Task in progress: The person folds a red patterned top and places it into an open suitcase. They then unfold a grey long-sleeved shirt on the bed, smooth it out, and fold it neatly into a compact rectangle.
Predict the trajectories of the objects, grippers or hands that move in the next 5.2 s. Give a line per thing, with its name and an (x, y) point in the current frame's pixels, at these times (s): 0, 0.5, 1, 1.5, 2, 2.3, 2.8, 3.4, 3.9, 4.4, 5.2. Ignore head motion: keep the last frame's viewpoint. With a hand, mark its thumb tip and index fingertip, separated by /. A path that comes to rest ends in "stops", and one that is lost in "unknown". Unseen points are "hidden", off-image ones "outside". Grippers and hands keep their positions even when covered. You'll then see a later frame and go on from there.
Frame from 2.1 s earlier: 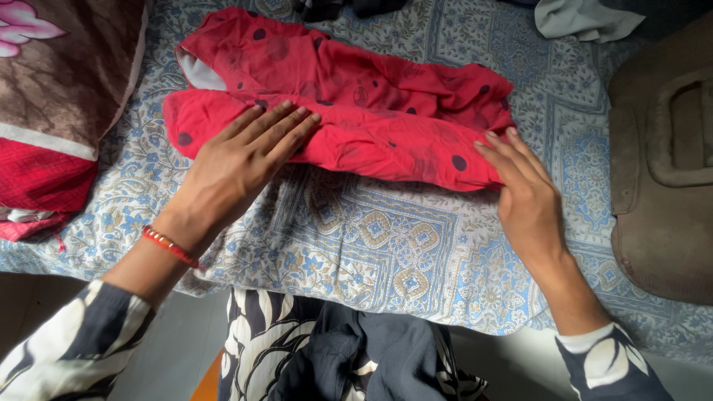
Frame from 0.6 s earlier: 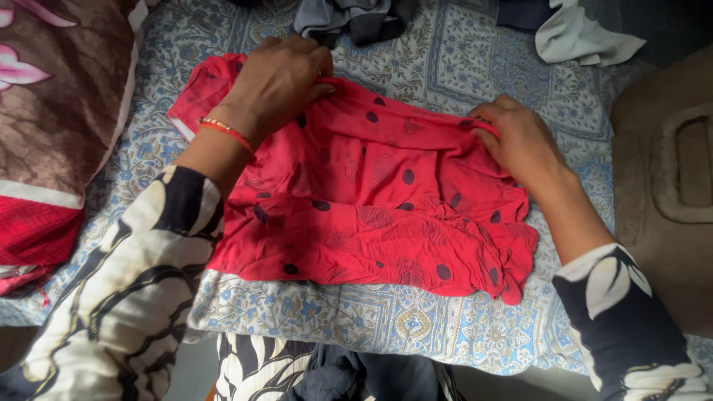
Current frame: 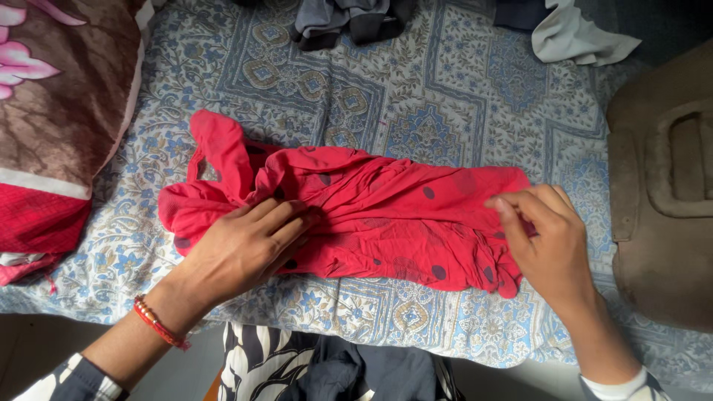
red polka-dot top: (351, 214) (346, 217) (346, 217) (350, 216) (347, 214) (349, 214) (342, 213) (347, 213) (314, 209) (307, 211) (305, 207)
left hand: (293, 245)/(307, 216) (181, 160)/(206, 121) (171, 149)/(166, 142) (222, 163)/(229, 109) (325, 205)/(319, 155) (339, 197)/(330, 144) (448, 241)/(445, 193) (448, 240)/(448, 195) (342, 188)/(346, 152) (333, 205)/(351, 165) (333, 202)/(350, 171)
right hand: (497, 207)/(493, 197) (342, 237)/(341, 188) (330, 229)/(329, 191) (356, 191)/(365, 148) (435, 212)/(467, 174) (448, 213)/(467, 182) (526, 238)/(551, 222) (494, 231)/(520, 200) (347, 233)/(355, 200) (401, 306)/(470, 210) (393, 272)/(395, 251)

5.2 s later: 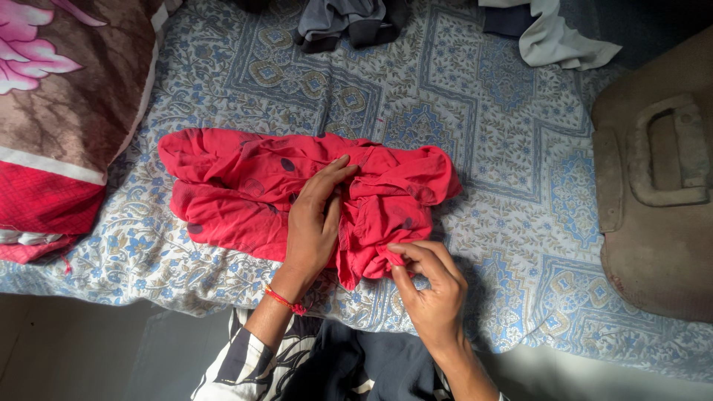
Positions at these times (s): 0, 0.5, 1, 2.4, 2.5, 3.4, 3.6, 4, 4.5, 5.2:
red polka-dot top: (310, 200) (308, 198) (306, 201) (304, 204) (302, 204) (298, 203) stops
left hand: (336, 195)/(352, 166) (333, 189)/(343, 162) (366, 208)/(366, 169) (360, 221)/(367, 192) (361, 223)/(367, 194) (359, 217)/(351, 193) (358, 217)/(352, 193) (357, 216)/(350, 194) (355, 220)/(351, 197) (356, 209)/(334, 189)
right hand: (393, 262)/(396, 242) (359, 216)/(377, 194) (440, 212)/(468, 180) (425, 131)/(417, 124) (408, 136)/(397, 129) (386, 176)/(389, 153) (408, 142)/(390, 133) (429, 181)/(413, 155) (381, 139)/(361, 141) (371, 156)/(363, 136)

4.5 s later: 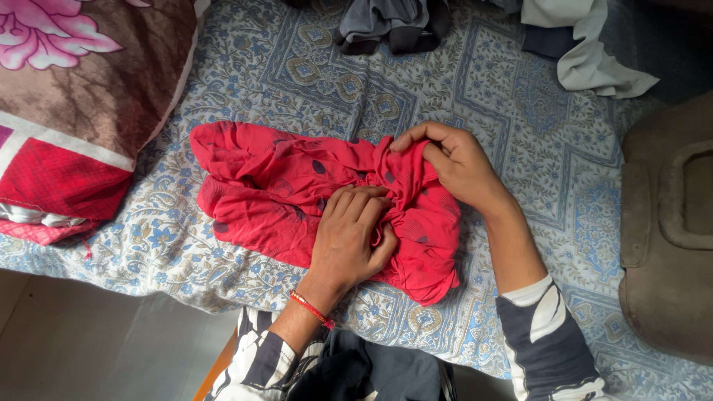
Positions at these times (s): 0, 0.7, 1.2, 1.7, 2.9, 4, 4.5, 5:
red polka-dot top: (329, 206) (327, 204) (326, 206) (328, 204) (324, 208) (337, 203) (449, 235) (426, 213)
left hand: (386, 226)/(385, 202) (387, 215)/(368, 192) (391, 215)/(377, 168) (388, 214)/(376, 177) (376, 208)/(374, 175) (381, 205)/(384, 177) (461, 239)/(462, 210) (353, 245)/(354, 211)
right hand: (421, 147)/(401, 147) (410, 164)/(403, 142) (381, 170)/(375, 150) (436, 157)/(433, 146) (425, 272)/(425, 261) (425, 220)/(453, 180) (492, 233)/(546, 183) (368, 212)/(411, 151)

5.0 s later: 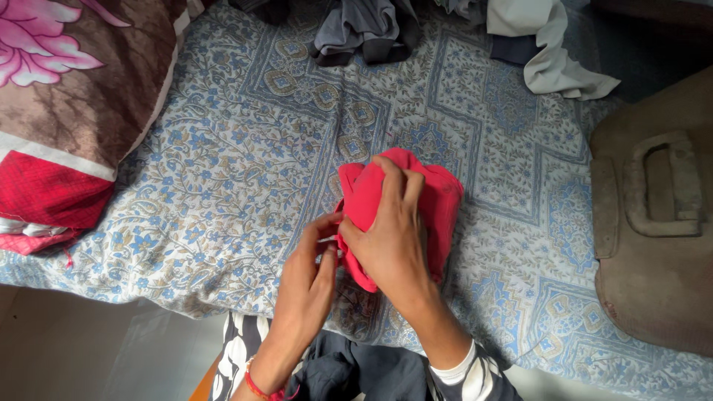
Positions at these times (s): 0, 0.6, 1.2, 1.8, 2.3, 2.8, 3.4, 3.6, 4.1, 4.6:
red polka-dot top: (401, 215) (387, 227) (367, 230) (392, 207) (377, 212) (380, 203) stops
left hand: (334, 249)/(334, 217) (352, 252)/(333, 226) (328, 210)/(299, 189) (356, 218)/(333, 191) (332, 203)/(307, 187) (401, 270)/(409, 236) (407, 267)/(415, 241) (415, 272)/(414, 236) (430, 237)/(417, 214) (428, 202)/(411, 193)
right hand: (347, 216)/(383, 157) (413, 194)/(422, 169) (427, 203)/(419, 201) (452, 195)/(435, 202) (448, 208)/(440, 211) (447, 257)/(448, 245) (412, 285)/(423, 250) (422, 273)/(422, 252) (402, 286)/(413, 275) (402, 280)/(408, 270)

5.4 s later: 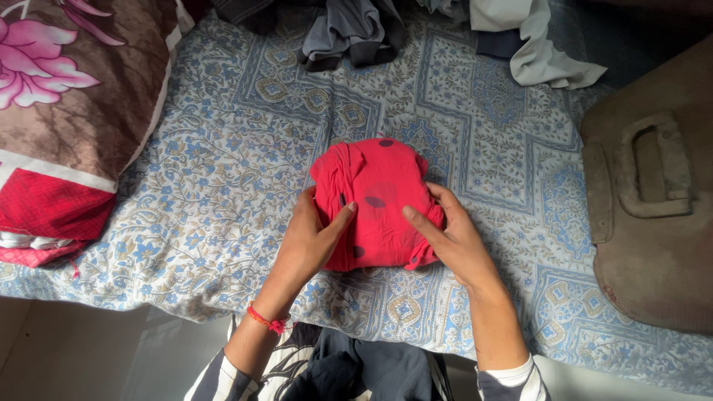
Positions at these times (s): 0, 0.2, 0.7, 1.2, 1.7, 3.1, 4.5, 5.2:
red polka-dot top: (375, 205) (379, 205) (374, 204) (433, 209) (642, 223) outside outside outside
left hand: (351, 207)/(316, 187) (367, 203)/(338, 200) (376, 208)/(346, 206) (451, 216)/(416, 201) outside/(653, 212) outside outside outside
right hand: (406, 213)/(415, 186) (397, 202)/(432, 168) (393, 207)/(413, 173) (469, 220)/(497, 183) outside outside outside outside

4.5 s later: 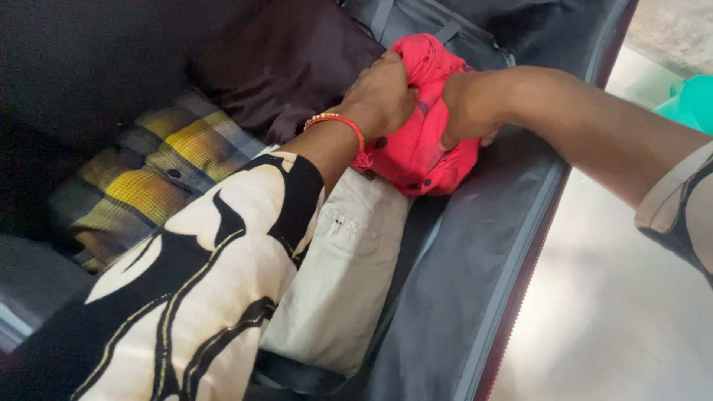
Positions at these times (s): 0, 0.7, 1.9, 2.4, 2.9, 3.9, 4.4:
red polka-dot top: (423, 117) (385, 153) (295, 175) (269, 192) (269, 192) (269, 192) hidden
left hand: (412, 94)/(389, 64) (371, 202)/(369, 147) (211, 262)/(224, 203) outside/(7, 304) unknown
right hand: (442, 152)/(473, 134) (420, 219)/(403, 194) (299, 238)/(277, 214) outside unknown

